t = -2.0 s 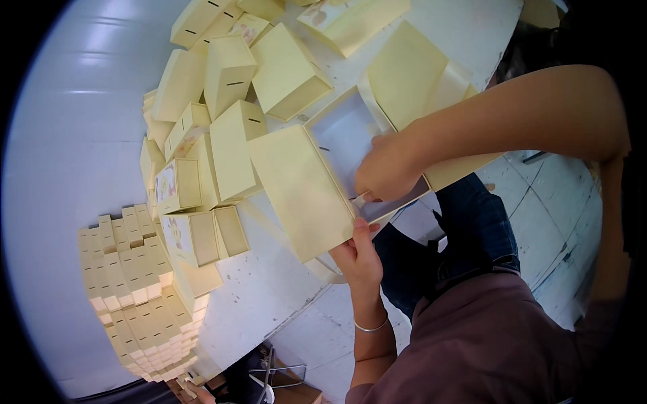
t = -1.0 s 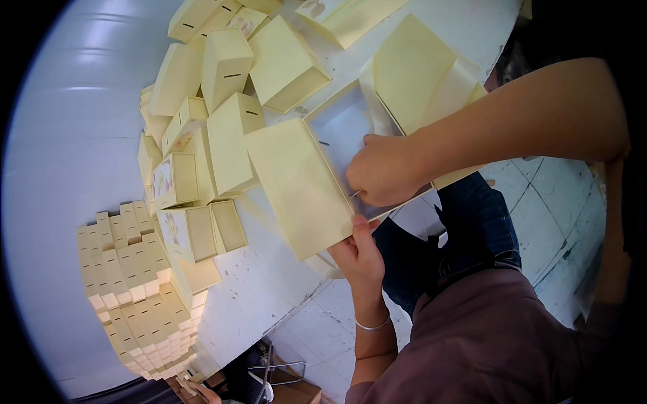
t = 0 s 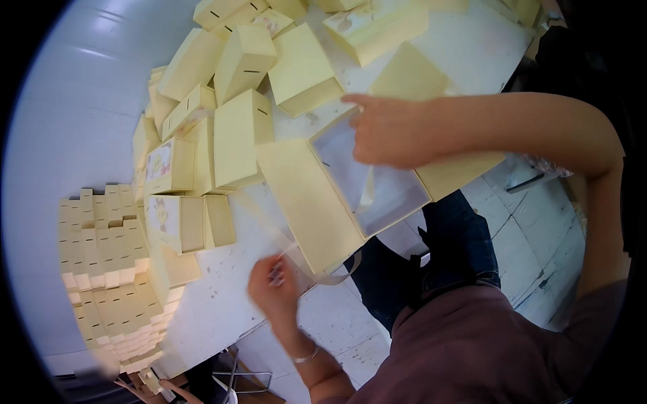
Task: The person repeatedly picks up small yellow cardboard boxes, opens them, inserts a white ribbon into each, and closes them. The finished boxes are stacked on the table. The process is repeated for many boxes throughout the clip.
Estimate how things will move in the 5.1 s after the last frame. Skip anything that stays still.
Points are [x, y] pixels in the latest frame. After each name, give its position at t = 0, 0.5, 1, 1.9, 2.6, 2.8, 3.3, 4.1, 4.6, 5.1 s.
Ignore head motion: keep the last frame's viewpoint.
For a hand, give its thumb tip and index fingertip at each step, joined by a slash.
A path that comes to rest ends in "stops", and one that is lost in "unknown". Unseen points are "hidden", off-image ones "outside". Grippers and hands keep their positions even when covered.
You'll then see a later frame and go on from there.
yellow cardboard gift box: [369, 172] [367, 176] [383, 183] [388, 187] [383, 168] [428, 83] [459, 38] stops
yellow cardboard gift box: [242, 137] [242, 137] [242, 137] [242, 137] [242, 137] [242, 137] [259, 155] [352, 193] [350, 192] [331, 204]
white satin ribbon: [366, 190] [346, 165] [359, 170] [387, 193] [284, 280] [396, 107] stops
left hand: [282, 259]/[280, 257] [246, 239]/[215, 206] [319, 231]/[293, 181] [331, 189]/[328, 175] [236, 280]/[222, 273] [261, 188]/[219, 171] [251, 173]/[244, 147] [388, 232]/[335, 213] [326, 206]/[312, 189] [307, 263]/[314, 242]
right hand: [387, 151]/[381, 147] [356, 127]/[355, 123] [342, 140]/[338, 130] [359, 164]/[351, 166] [424, 232]/[416, 220] [473, 137]/[469, 130] [496, 110]/[485, 80] [372, 156]/[334, 172] [307, 150]/[283, 104] [287, 196]/[274, 161]

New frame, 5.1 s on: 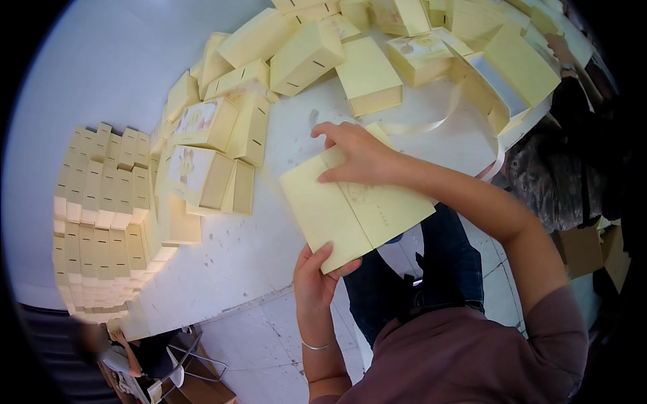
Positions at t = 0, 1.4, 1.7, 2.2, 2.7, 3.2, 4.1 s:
yellow cardboard gift box: [359, 197] [380, 196] [375, 189] [377, 185] [397, 189] stops
white satin ribbon: hidden [380, 198] [366, 183] [371, 175] [377, 114] [371, 131] [368, 181]
left hand: [324, 244]/[334, 227] [329, 239]/[339, 228] [327, 232]/[327, 221] [330, 230]/[330, 217] [415, 198]/[412, 171] [296, 228]/[300, 229] [334, 167]/[324, 155]
right hand: [324, 178]/[320, 144] [408, 117]/[386, 115] [399, 230]/[405, 221] [388, 224]/[391, 214] [349, 62]/[345, 71] [435, 27]/[425, 28] [357, 174]/[351, 167]

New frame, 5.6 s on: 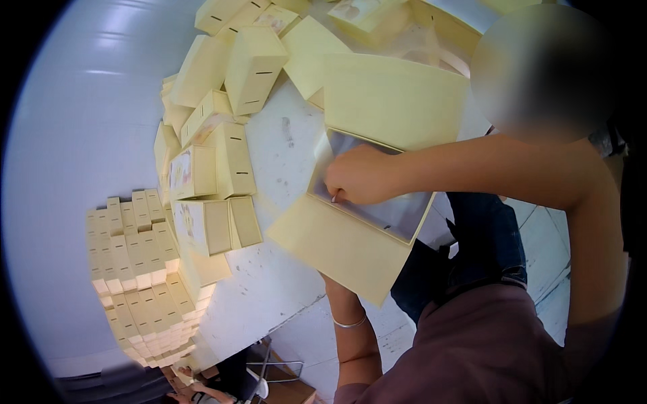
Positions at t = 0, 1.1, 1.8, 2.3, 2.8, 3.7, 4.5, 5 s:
yellow cardboard gift box: [372, 187] [343, 212] [343, 212] [343, 212] [357, 185] [367, 174] [393, 144] [454, 40]
white satin ribbon: [323, 162] [300, 263] [245, 239] [263, 247] [343, 157] [343, 147] [319, 259] [418, 120]
left hand: [348, 219]/[330, 203] [251, 321]/[252, 322] [225, 202]/[240, 179] [326, 221]/[299, 208] [334, 281]/[318, 246] [376, 233]/[363, 220] [262, 282]/[249, 280] [364, 70]/[325, 45]
right hand: [343, 197]/[345, 196] [326, 124]/[332, 124] [337, 197]/[320, 201] [278, 217]/[274, 221] [392, 206]/[390, 204] [389, 208]/[382, 216] [457, 193]/[463, 173] [501, 96]/[505, 80]

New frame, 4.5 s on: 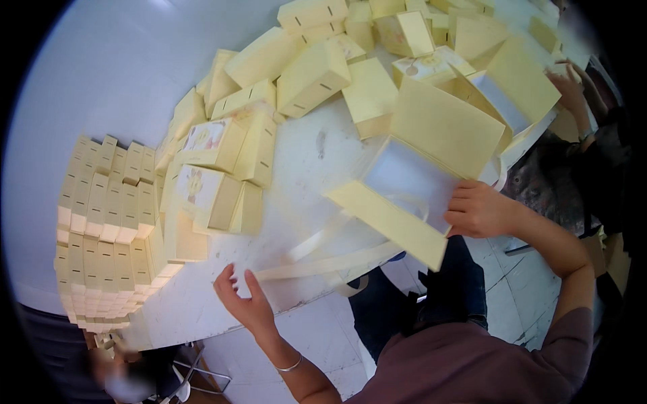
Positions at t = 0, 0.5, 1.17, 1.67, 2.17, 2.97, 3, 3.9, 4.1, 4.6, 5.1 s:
yellow cardboard gift box: [412, 182] [480, 119] [489, 111] stops
yellow cardboard gift box: [370, 96] [372, 84] [370, 76] [330, 226] [325, 221] [333, 218] [335, 218] [367, 213] stops
white satin ribbon: [323, 261] [450, 163] stops
white satin ribbon: hidden hidden hidden hidden hidden [339, 217] [339, 217] [354, 198] [314, 167] [415, 136] [343, 208]
left hand: [247, 273]/[234, 267] [402, 119]/[380, 86] [393, 101]/[353, 88] [264, 227]/[313, 216] [322, 241]/[291, 211] [285, 250]/[297, 238] [287, 251]/[299, 239] [301, 252]/[245, 229] [325, 184]/[292, 138] [403, 205]/[377, 153] [357, 201]/[347, 199]
right hand: [451, 235]/[460, 219] [500, 170]/[507, 158] [450, 234]/[445, 221] [374, 225]/[346, 198] [349, 187]/[313, 199] [341, 118]/[331, 138] [349, 111]/[339, 133] [353, 176]/[354, 176] [333, 148]/[330, 155] [395, 60]/[374, 50] [350, 183]/[344, 154]

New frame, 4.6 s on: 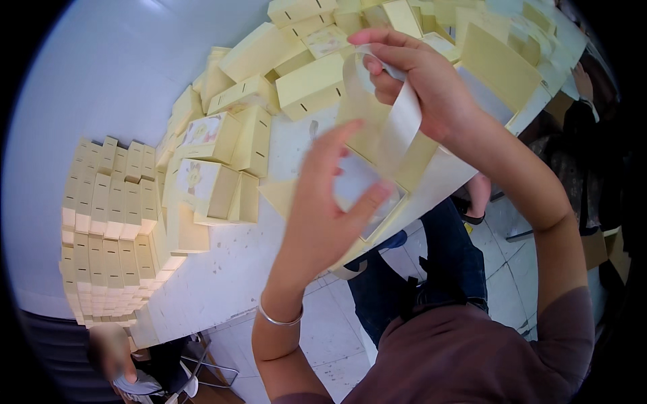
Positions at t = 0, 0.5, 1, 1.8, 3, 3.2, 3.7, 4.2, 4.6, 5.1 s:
yellow cardboard gift box: [362, 187] [362, 187] [340, 196] [346, 195] [347, 184] [347, 184] [347, 184] [347, 184] [350, 187] [342, 203]
white satin ribbon: [394, 116] [327, 186] [344, 195] [357, 203] [342, 167] [306, 128] [340, 147] [313, 155] [346, 167] [364, 158]
left hand: [386, 183]/[359, 135] [344, 182]/[334, 181] [287, 218]/[243, 198] [305, 216]/[301, 201] [243, 257]/[239, 253] [227, 245]/[197, 228] [311, 169]/[317, 146] [328, 188]/[323, 148] [319, 236]/[247, 215] [306, 255]/[260, 241]
right hand: [373, 47]/[353, 39] [334, 164]/[329, 138] [304, 195]/[308, 196] [316, 204]/[314, 204] [384, 169]/[381, 176] [369, 156]/[371, 164] [367, 119]/[375, 122] [346, 163]/[330, 158] [370, 207]/[367, 206] [364, 231]/[362, 228]

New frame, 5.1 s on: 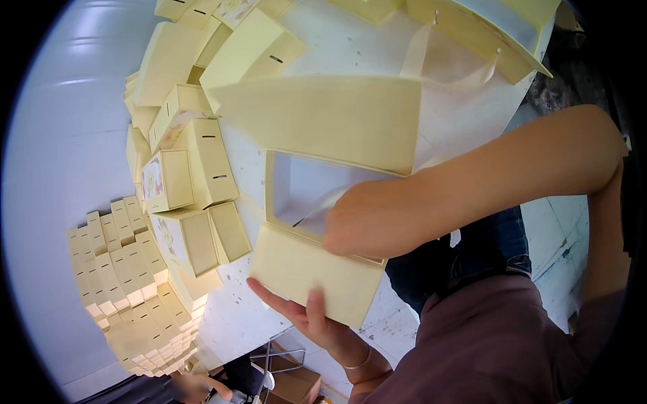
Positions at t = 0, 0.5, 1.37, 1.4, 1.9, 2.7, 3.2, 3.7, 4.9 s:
yellow cardboard gift box: [334, 207] [335, 190] [357, 167] [368, 159] outside outside stops
yellow cardboard gift box: [251, 56] [251, 56] [251, 56] [251, 56] [251, 56] [267, 157] [331, 267] [335, 273] [344, 228]
white satin ribbon: [323, 205] [247, 305] [244, 344] [241, 325] [396, 158] stops
left hand: [309, 295]/[258, 280] [361, 251]/[341, 248] [319, 236]/[309, 229] [325, 232]/[317, 226] [318, 56]/[281, 49] [233, 192]/[230, 193] [301, 274]/[278, 255] [336, 290]/[269, 276] [298, 269]/[292, 246]
right hand: [370, 242]/[368, 239] [367, 233]/[356, 225] [429, 217]/[438, 196] [435, 211]/[447, 190] [529, 59]/[521, 31] [270, 99]/[295, 79] [369, 242]/[340, 198] [329, 246]/[333, 219] [367, 67]/[363, 103]

